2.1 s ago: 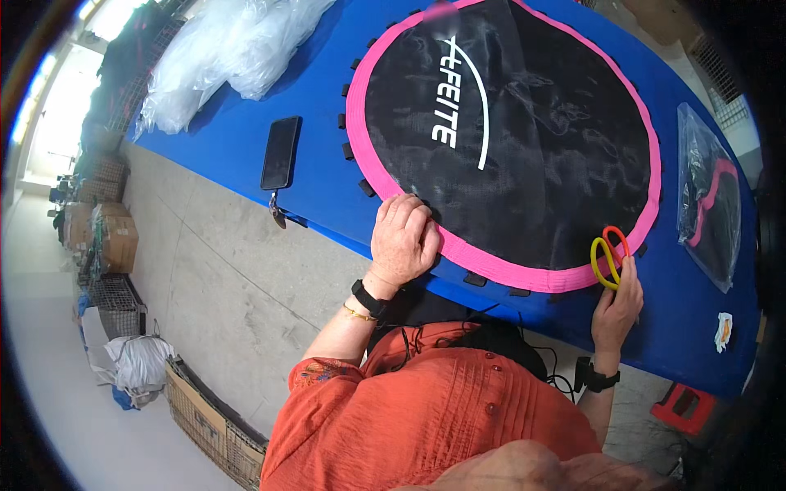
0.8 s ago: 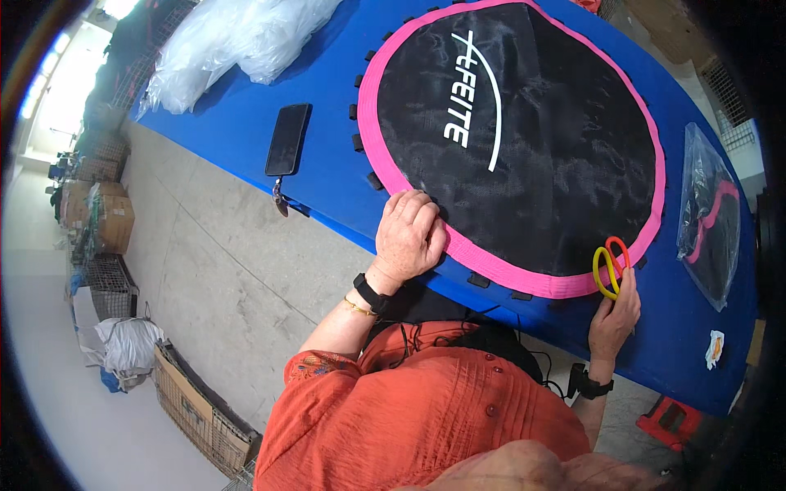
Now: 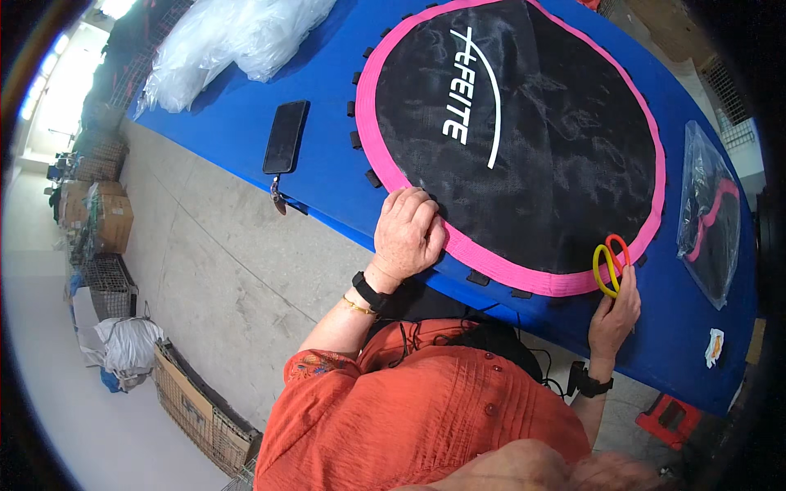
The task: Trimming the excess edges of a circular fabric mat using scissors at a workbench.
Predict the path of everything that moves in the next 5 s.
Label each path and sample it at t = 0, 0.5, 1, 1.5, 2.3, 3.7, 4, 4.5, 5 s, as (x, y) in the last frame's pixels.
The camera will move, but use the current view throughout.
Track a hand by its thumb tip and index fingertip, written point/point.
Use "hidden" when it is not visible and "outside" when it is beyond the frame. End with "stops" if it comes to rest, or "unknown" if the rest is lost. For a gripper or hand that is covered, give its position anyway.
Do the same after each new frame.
left hand: (436, 219)/(435, 207) (438, 219)/(436, 206) (438, 219)/(437, 207) (436, 218)/(436, 208) (443, 221)/(444, 193) (440, 224)/(441, 187) (444, 224)/(446, 189) (440, 223)/(443, 189) (435, 221)/(438, 188)

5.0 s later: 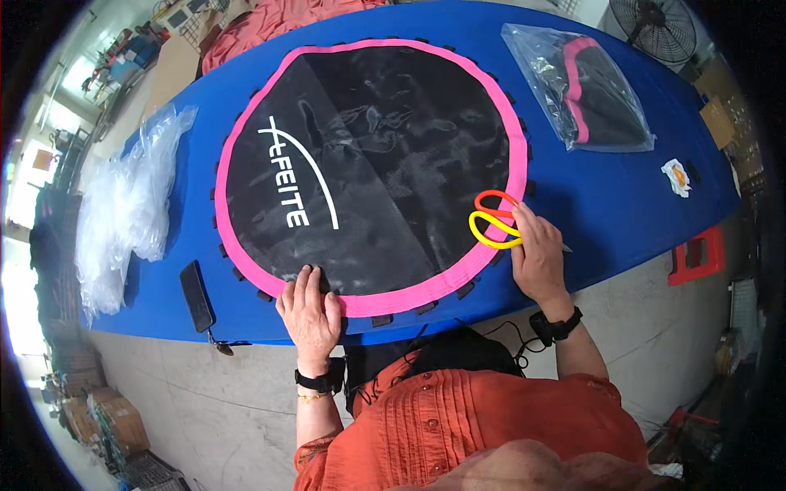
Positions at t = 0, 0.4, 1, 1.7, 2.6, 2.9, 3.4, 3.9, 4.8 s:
scissors with yellow and red handles: (501, 222) (500, 222) (500, 223) (500, 218) (498, 218) (501, 216) (512, 204) (508, 209) (507, 209)
left hand: (331, 294)/(316, 268) (329, 295)/(314, 269) (326, 294)/(313, 271) outside outside (490, 446)/(484, 435) (497, 429)/(509, 415) (484, 421)/(508, 398) (511, 410)/(558, 363)
right hand: (520, 240)/(518, 207) (520, 241)/(518, 207) (519, 241)/(517, 207) (519, 237)/(519, 203) (518, 237)/(517, 203) (523, 235)/(515, 201) (529, 222)/(525, 194) (514, 225)/(514, 199) (515, 220)/(515, 193)

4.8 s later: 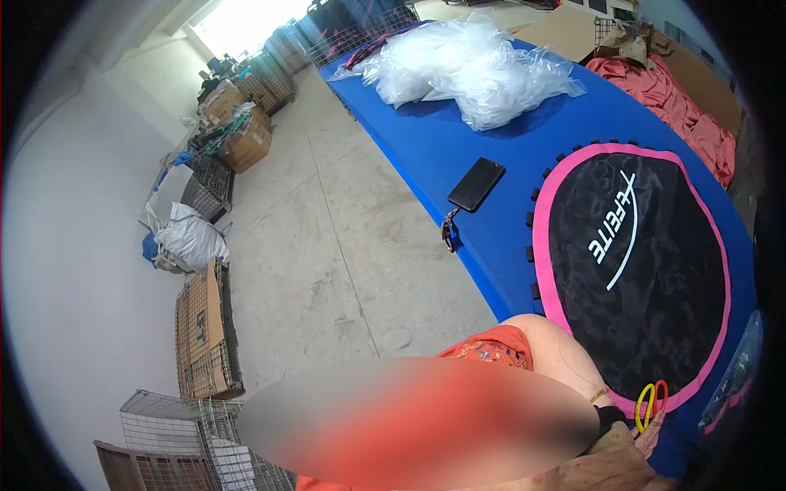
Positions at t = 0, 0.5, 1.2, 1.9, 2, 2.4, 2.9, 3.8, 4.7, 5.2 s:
scissors with yellow and red handles: (651, 408) (646, 405) (647, 400) (647, 395) (647, 409) (643, 410) (657, 405) (690, 367) (701, 372) (710, 365)
left hand: (616, 484)/(644, 485) outside unknown

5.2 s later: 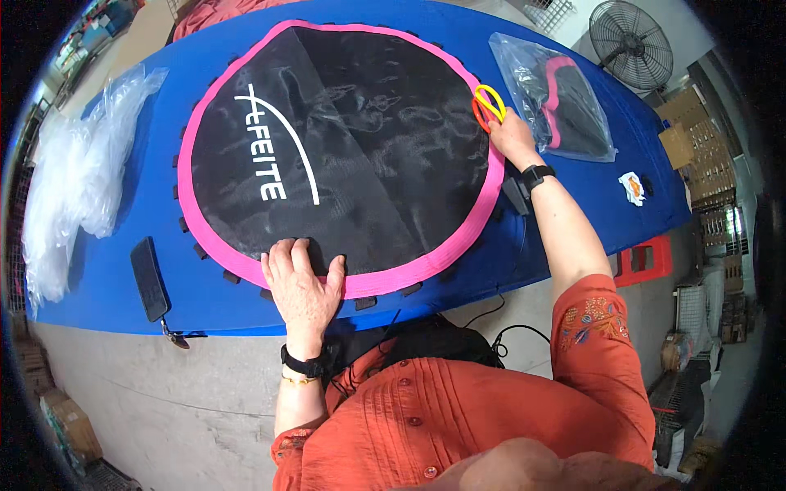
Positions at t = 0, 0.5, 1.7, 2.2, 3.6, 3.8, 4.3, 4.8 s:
scissors with yellow and red handles: (490, 109) (496, 127) (492, 126) (487, 117) (476, 136) (469, 126) (466, 137) (477, 128)
right hand: (491, 122)/(502, 116) (496, 140)/(508, 135) (491, 138)/(504, 133) (486, 129)/(500, 123) (477, 148)/(488, 138) (470, 139)/(482, 131) (467, 148)/(478, 141) (478, 142)/(488, 133)

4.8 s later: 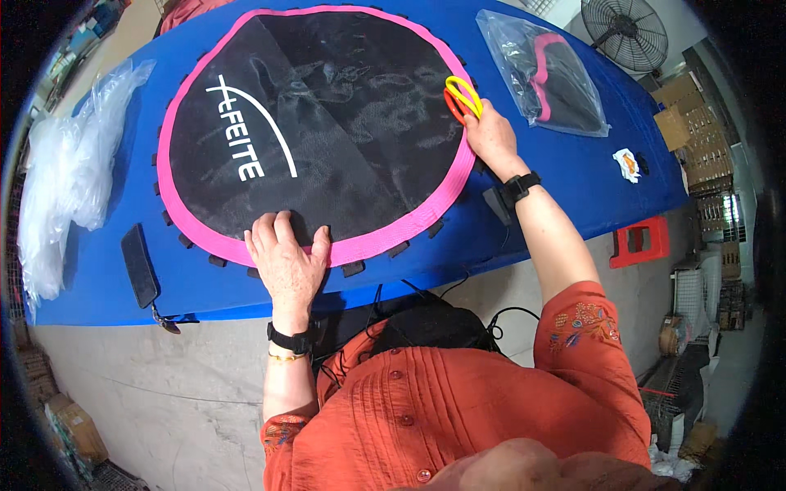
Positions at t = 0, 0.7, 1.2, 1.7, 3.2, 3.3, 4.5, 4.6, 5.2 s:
scissors with yellow and red handles: (464, 102) (462, 76) (461, 85) (458, 97) (472, 113) (471, 110) (460, 91) (459, 91) (437, 109)
right hand: (465, 116)/(476, 107) (464, 88)/(475, 83) (462, 96)/(473, 89) (458, 109)/(470, 101) (472, 126)/(481, 119) (471, 122)/(482, 115) (458, 103)/(469, 94) (458, 104)/(468, 95) (436, 121)/(448, 112)

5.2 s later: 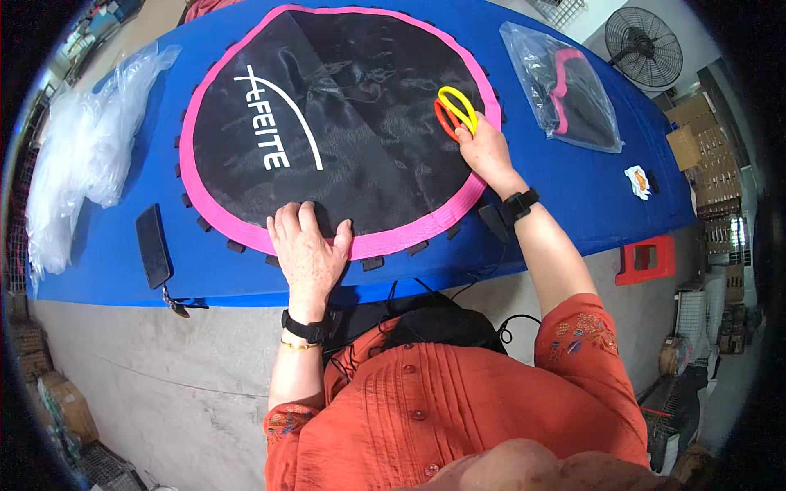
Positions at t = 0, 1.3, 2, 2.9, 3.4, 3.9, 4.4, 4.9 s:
scissors with yellow and red handles: (458, 115) (402, 131) (399, 152) (367, 101) (354, 81) (363, 99) (403, 152) (435, 204)
right hand: (457, 127)/(469, 119) (404, 145)/(414, 132) (405, 165)/(415, 153) (374, 113)/(382, 98) (359, 93)/(367, 78) (372, 111)/(378, 96) (412, 164)/(417, 151) (443, 212)/(450, 205)

